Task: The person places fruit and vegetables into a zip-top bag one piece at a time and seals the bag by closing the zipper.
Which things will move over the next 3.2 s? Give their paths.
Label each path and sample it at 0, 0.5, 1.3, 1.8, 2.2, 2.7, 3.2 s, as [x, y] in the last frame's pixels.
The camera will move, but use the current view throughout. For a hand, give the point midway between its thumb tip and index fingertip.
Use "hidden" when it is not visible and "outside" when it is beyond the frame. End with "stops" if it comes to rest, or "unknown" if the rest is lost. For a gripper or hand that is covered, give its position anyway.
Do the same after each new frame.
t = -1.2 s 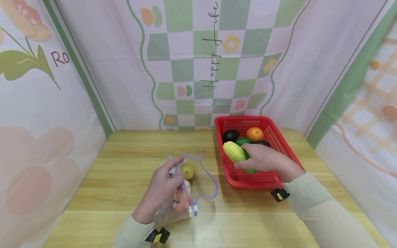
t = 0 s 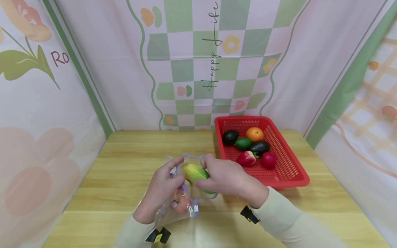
yellow and green corn cob: [200, 177] [194, 173] [191, 179] [192, 180] stops
right hand: [209, 177] [204, 173] [203, 168] [204, 171] [205, 175] [221, 158] [244, 145]

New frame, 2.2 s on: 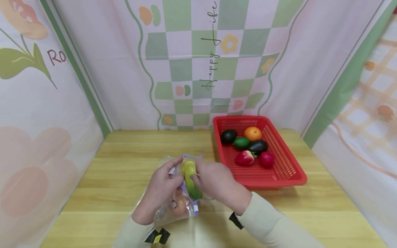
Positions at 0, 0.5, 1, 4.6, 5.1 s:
clear zip-top bag with purple zipper: [184, 193] [184, 192] [184, 192] [189, 178] [189, 178]
yellow and green corn cob: [192, 180] [193, 180] [192, 180] [183, 185] [183, 185]
left hand: [190, 168] [190, 168] [189, 168] [192, 152] [191, 150]
right hand: [204, 174] [220, 157] [243, 145] unknown

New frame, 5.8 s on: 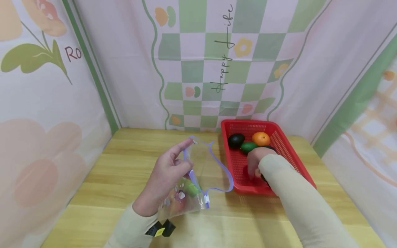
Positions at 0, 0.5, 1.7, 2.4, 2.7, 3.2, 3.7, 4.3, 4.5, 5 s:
red wax apple with pale end: [248, 172] [242, 145] [207, 152] [200, 151] [199, 151] [198, 148] [196, 149] [199, 167] stops
right hand: [258, 172] [251, 150] [217, 155] [212, 155] [210, 155] [210, 152] [210, 155] [212, 157] [214, 156] [236, 138]

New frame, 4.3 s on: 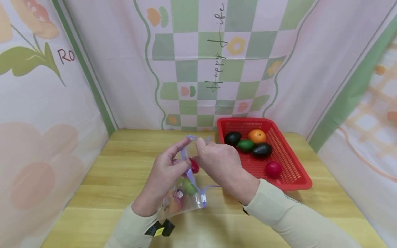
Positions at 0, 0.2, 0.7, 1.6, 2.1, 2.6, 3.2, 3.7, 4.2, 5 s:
round red fruit: [273, 169] [273, 169] [273, 169] [273, 169] [273, 169] [272, 174] [268, 172] [265, 171] [263, 169] [239, 143]
right hand: [207, 155] [209, 154] [230, 136] [268, 156] [274, 163] [275, 168] [271, 170] unknown

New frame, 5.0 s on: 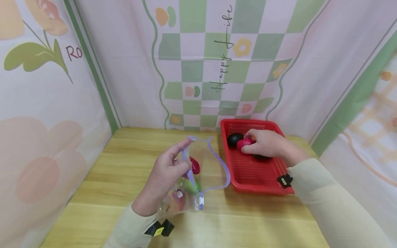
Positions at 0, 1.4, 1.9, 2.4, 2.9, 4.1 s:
round red fruit: [246, 145] [213, 162] [204, 170] [207, 177] [187, 185] [183, 185]
right hand: [253, 145] [218, 163] [216, 172] [219, 180] [219, 179] [242, 143]

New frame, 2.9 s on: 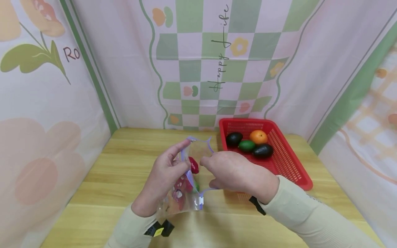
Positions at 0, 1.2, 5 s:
right hand: [217, 178] [240, 142] [270, 161]

